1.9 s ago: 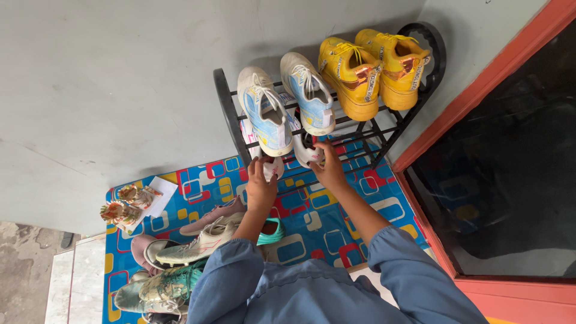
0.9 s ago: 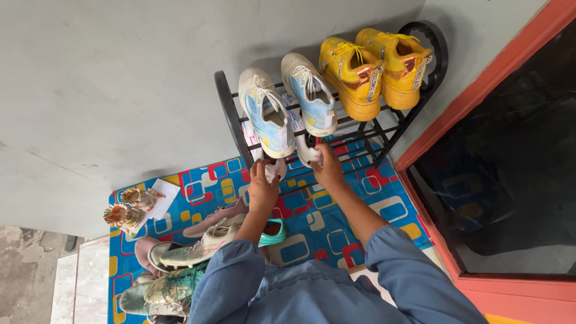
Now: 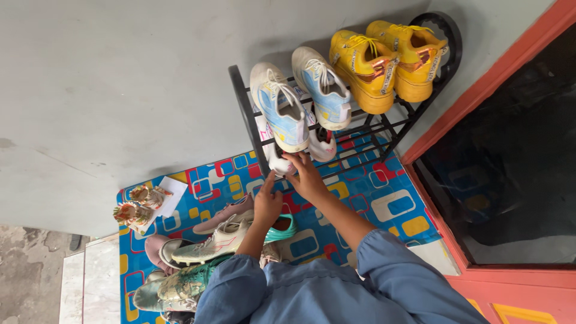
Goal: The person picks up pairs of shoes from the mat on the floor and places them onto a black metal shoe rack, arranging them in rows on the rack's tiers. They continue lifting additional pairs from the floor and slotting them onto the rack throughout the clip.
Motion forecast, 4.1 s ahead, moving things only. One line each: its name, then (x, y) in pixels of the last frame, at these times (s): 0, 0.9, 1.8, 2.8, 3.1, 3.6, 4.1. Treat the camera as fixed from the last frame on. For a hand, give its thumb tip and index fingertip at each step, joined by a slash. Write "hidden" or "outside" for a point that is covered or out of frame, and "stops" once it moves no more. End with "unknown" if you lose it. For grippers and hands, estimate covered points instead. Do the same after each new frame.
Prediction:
white sneaker with pink markings: (276, 157) (279, 140) stops
pink knit sneaker: (224, 215) (224, 215) (237, 211) (220, 208) (217, 216) (240, 224) (250, 198)
left hand: (277, 192)/(273, 171) (266, 226)/(258, 208) (224, 251)/(216, 239) (202, 226)/(203, 220) (191, 224)/(198, 216) (213, 220)/(219, 215) (185, 247)/(183, 244)
right hand: (286, 176)/(284, 156) (289, 206)/(291, 193) (266, 206)/(261, 198) (255, 216)/(260, 211) (264, 230)/(272, 212) (288, 227)/(287, 220) (274, 202)/(278, 193)

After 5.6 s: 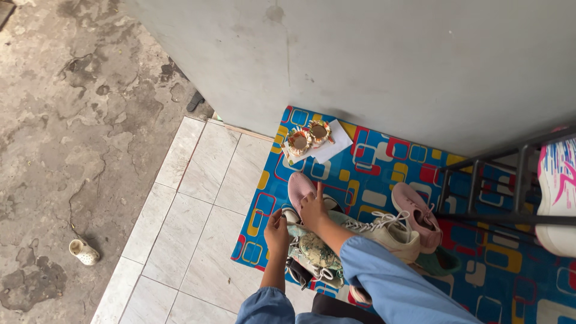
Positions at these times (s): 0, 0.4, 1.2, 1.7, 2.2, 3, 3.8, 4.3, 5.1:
pink knit sneaker: (303, 194) (301, 201) (346, 223) (399, 240) (441, 280) outside outside outside outside
left hand: (283, 217)/(280, 210) (283, 215)/(280, 208) (305, 201)/(308, 196) (345, 201)/(350, 198) (386, 216)/(389, 214) (487, 279)/(483, 275) outside/(574, 252) outside/(561, 256) outside/(546, 257)
right hand: (304, 212)/(304, 203) (308, 211)/(306, 206) (360, 206)/(358, 205) (438, 264)/(432, 250) (446, 312)/(446, 283) outside outside outside outside

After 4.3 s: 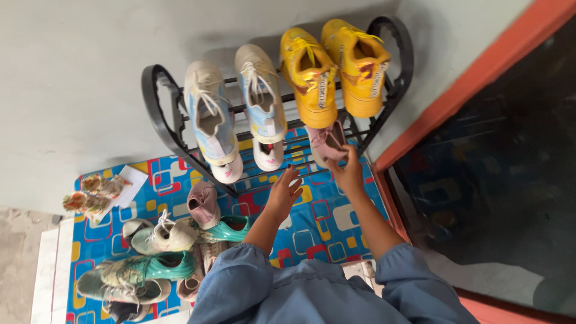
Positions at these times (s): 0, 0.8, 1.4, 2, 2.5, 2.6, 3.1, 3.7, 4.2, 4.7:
pink knit sneaker: (203, 203) (203, 203) (203, 203) (203, 203) (207, 202) (207, 203) (189, 202) (180, 216) (186, 222) (223, 223)
left hand: (288, 169)/(291, 167) (285, 174)/(286, 173) (250, 208)/(249, 202) (195, 232)/(197, 225) (174, 238)/(178, 230) (175, 237)/(179, 229) (169, 212)/(179, 208) (170, 203)/(176, 198) (179, 209)/(186, 205) (205, 204)/(214, 201)
right hand: (328, 160)/(341, 148) (319, 143)/(331, 126) (305, 189)/(315, 170) (230, 220)/(224, 206) (222, 222)/(220, 206) (222, 220)/(220, 204) (223, 233)/(226, 233) (207, 241)/(209, 229) (213, 224)/(208, 224) (252, 249)/(261, 235)

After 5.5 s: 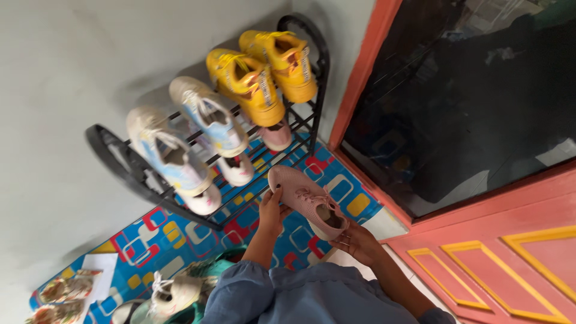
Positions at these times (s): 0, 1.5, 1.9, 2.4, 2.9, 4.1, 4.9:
pink knit sneaker: (308, 202) (301, 121) (300, 122) (304, 116) (304, 116) (303, 118) (302, 120)
left hand: (278, 187)/(281, 186) (299, 163)/(274, 149) (297, 167)/(272, 153) (288, 176)/(261, 162) (283, 180)/(258, 165) (294, 169)/(268, 160) (296, 170)/(266, 161)
right hand: (343, 224)/(337, 217) (315, 126)/(310, 124) (315, 125)/(314, 125) (285, 153)/(284, 128) (281, 147)/(286, 132) (308, 114)/(306, 112) (307, 115)/(309, 109)

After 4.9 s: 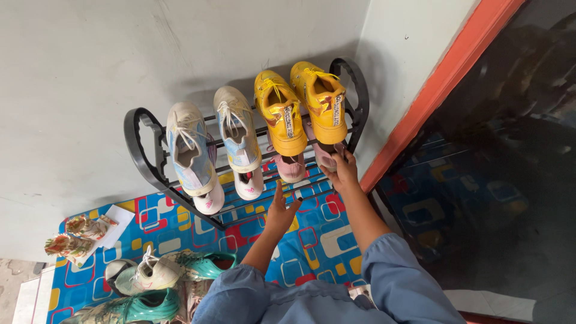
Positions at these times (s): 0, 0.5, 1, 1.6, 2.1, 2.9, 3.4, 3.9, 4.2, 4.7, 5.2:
left hand: (301, 202)/(278, 182) (295, 203)/(273, 183) (289, 207)/(268, 187) (258, 215)/(242, 194) (262, 216)/(251, 192) (255, 211)/(247, 186) (257, 212)/(250, 185) (232, 221)/(223, 200) (202, 222)/(203, 211) (195, 211)/(209, 205) (198, 206)/(212, 204)
right hand: (333, 152)/(339, 146) (307, 177)/(310, 174) (308, 174)/(313, 166) (260, 196)/(272, 181) (253, 191)/(264, 173) (256, 191)/(260, 177) (256, 188)/(262, 175) (251, 193)/(260, 181) (219, 211)/(219, 200) (209, 209)/(216, 182) (210, 205)/(219, 178)

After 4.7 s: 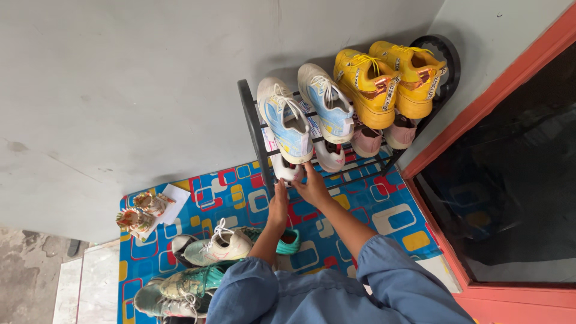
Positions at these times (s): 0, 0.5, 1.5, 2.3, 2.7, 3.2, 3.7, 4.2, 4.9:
pink knit sneaker: (365, 140) (365, 140) (365, 140) (365, 140) (364, 139) (369, 140) (382, 138) stops
left hand: (277, 184)/(281, 180) (278, 179)/(282, 180) (302, 185)/(285, 165) (348, 191)/(339, 165) (352, 187)/(340, 160) (354, 184)/(344, 158) (383, 177)/(379, 149) (380, 172)/(377, 143) (372, 188)/(363, 161)
right hand: (290, 182)/(298, 155) (291, 178)/(301, 151) (324, 167)/(331, 152) (371, 155)/(381, 139) (367, 149)/(374, 134) (368, 148)/(374, 137) (409, 143)/(422, 127) (401, 139)/(409, 131) (398, 155)/(412, 140)

